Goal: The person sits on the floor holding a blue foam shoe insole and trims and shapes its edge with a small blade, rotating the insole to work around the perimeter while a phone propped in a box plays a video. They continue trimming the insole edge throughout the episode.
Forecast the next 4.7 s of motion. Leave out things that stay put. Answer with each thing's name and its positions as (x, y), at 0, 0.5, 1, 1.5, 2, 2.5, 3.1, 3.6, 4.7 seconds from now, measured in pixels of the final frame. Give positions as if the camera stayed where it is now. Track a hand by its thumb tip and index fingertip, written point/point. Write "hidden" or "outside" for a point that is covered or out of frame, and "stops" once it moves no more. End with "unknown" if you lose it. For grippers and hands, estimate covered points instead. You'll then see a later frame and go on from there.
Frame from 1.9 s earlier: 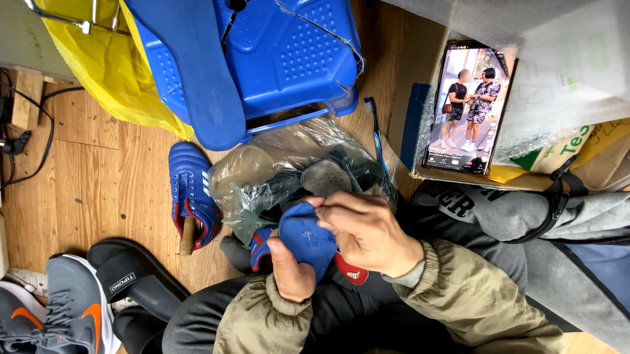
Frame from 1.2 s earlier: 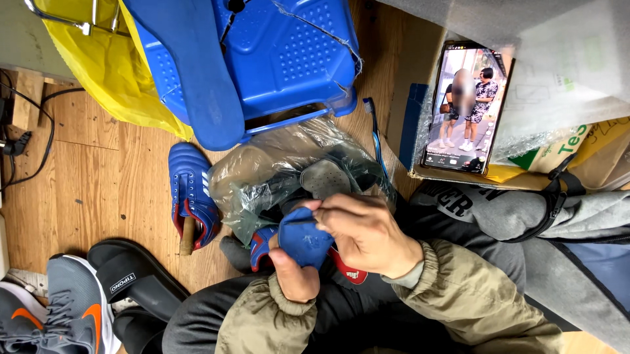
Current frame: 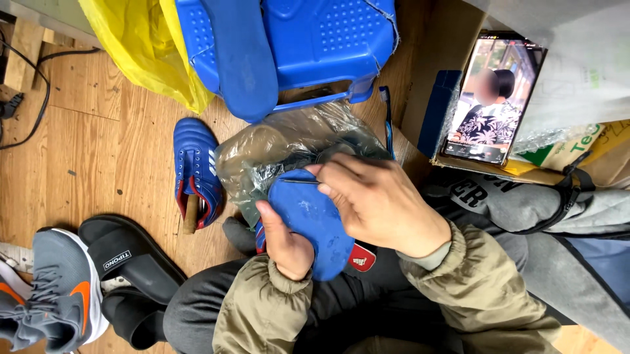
blue foam insole: (311, 222) (311, 210) (309, 202) (301, 208) (301, 213) (297, 207) (300, 209) (298, 206) (294, 204)
small metal blade: (299, 181) (316, 195) (302, 187) (290, 202) (297, 194) (288, 212) (410, 156) (516, 107) (545, 99)
left hand: (255, 204)/(308, 171) (264, 202)/(314, 167) (266, 207)/(321, 163) (263, 223)/(308, 171) (268, 238)/(306, 173) (263, 230)/(313, 175) (238, 212)/(281, 163) (237, 202)/(283, 158) (230, 198)/(275, 155)
right hand: (328, 192)/(321, 179) (331, 202)/(332, 190) (324, 201)/(313, 184) (323, 214)/(305, 203) (321, 205)/(312, 196) (320, 221)/(304, 212) (440, 168)/(433, 160) (531, 116)/(528, 121) (557, 108)/(549, 118)

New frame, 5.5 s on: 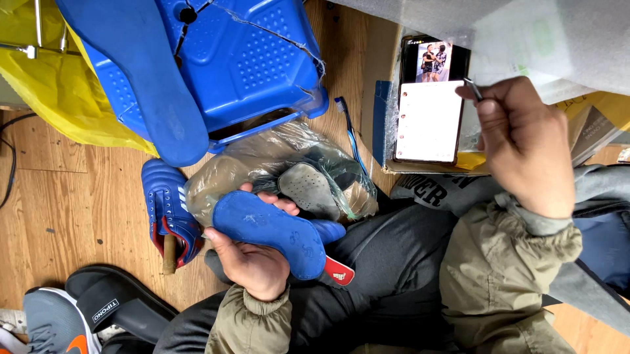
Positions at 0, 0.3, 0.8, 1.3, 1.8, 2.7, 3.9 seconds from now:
small metal blade: (474, 89) (458, 84) (456, 79) (449, 79) (451, 78) (452, 90) (456, 85)
right hand: (486, 96)/(483, 105) (468, 90)/(466, 92) (466, 89)/(462, 86) (461, 87)/(460, 86) (462, 86)/(461, 83) (460, 96)/(456, 98) (463, 90)/(464, 98)

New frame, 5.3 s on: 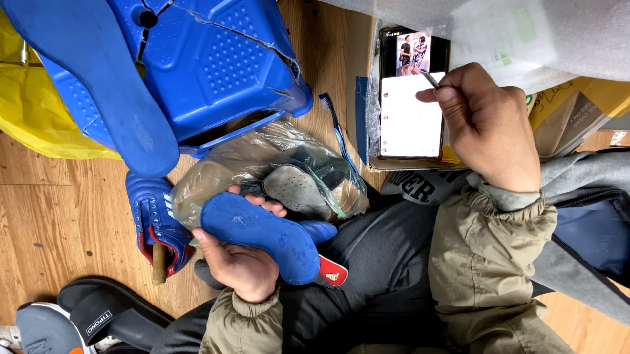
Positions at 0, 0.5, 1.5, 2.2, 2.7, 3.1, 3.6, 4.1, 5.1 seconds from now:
small metal blade: (430, 79) (401, 122) (477, 52) (440, 69) (434, 70) (434, 70) (432, 69) (430, 68) (437, 50)
right hand: (439, 86)/(441, 89) (414, 126)/(415, 127) (485, 65)/(479, 74) (450, 77)/(449, 87) (444, 76)/(445, 80) (443, 77)/(447, 82) (356, 168)/(344, 160) (440, 71)/(443, 74) (454, 70)/(455, 80)

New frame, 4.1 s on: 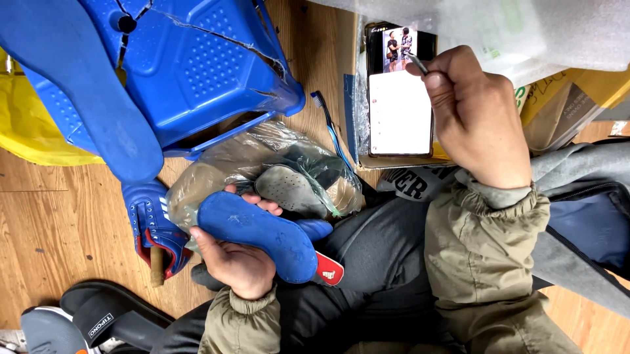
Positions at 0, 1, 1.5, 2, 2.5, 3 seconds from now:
small metal blade: (418, 64) (425, 46) (457, 41) (456, 42) (443, 53) (417, 72)
right hand: (428, 68)/(432, 70) (443, 66)/(444, 76) (465, 50)/(464, 63) (464, 46)/(462, 67) (449, 56)/(449, 71) (428, 79)/(429, 83)

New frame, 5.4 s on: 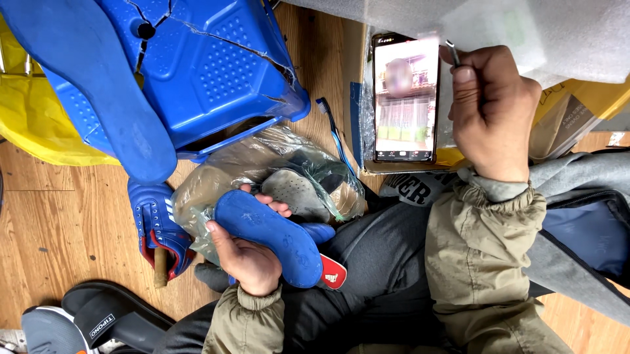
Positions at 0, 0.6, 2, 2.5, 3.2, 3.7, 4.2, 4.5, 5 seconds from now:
blue foam insole: (270, 234) (271, 234) (268, 240) (256, 234) (259, 227) stops
small metal blade: (453, 53) (449, 56) (257, 212) (250, 224) (251, 221) (253, 218) (247, 238) (247, 241) (252, 230)
left hand: (204, 225)/(245, 186) (207, 224)/(248, 186) (224, 236)/(259, 197) (219, 243)/(264, 200) (229, 246)/(266, 200) (228, 252)/(264, 205) (230, 252)/(271, 207) (224, 256)/(274, 211) (228, 251)/(268, 205)
right hand: (462, 62)/(460, 78) (458, 61)/(456, 75) (275, 222)/(271, 213) (277, 233)/(263, 225) (276, 230)/(265, 222) (277, 231)/(266, 222) (274, 241)/(263, 233) stops

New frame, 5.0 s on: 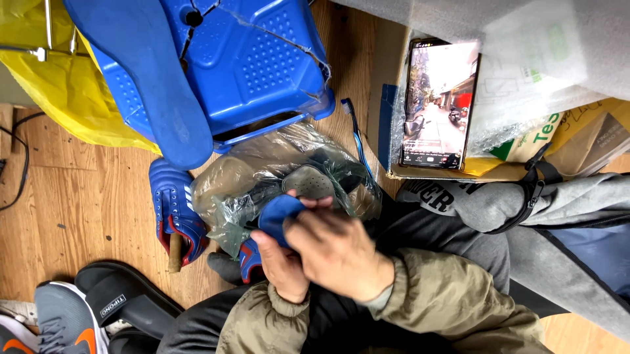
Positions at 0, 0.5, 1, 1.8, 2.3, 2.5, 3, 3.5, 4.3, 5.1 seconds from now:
blue foam insole: (281, 221) (284, 229) (285, 232) (306, 238) (303, 238) (309, 243) (303, 243) (315, 257) (309, 261) (309, 254)
small metal blade: (276, 224) (281, 214) (282, 217) (301, 200) (291, 211) (305, 203) (310, 186) (315, 209) (315, 217) (321, 197)
left hand: (250, 243)/(290, 200) (252, 246)/(294, 202) (256, 247)/(293, 203) (268, 236)/(301, 202) (271, 239)/(301, 201) (275, 252)/(299, 204) (265, 242)/(310, 206) (273, 219)/(337, 231) (269, 220)/(331, 242) (259, 222)/(323, 223)
right hand: (300, 234)/(290, 225) (307, 234)/(294, 223) (309, 231)/(296, 222) (314, 211)/(314, 206) (310, 219)/(313, 216) (322, 209)/(320, 209) (329, 196)/(329, 195) (342, 206)/(332, 205) (336, 211)/(326, 211) (339, 202)/(335, 195)

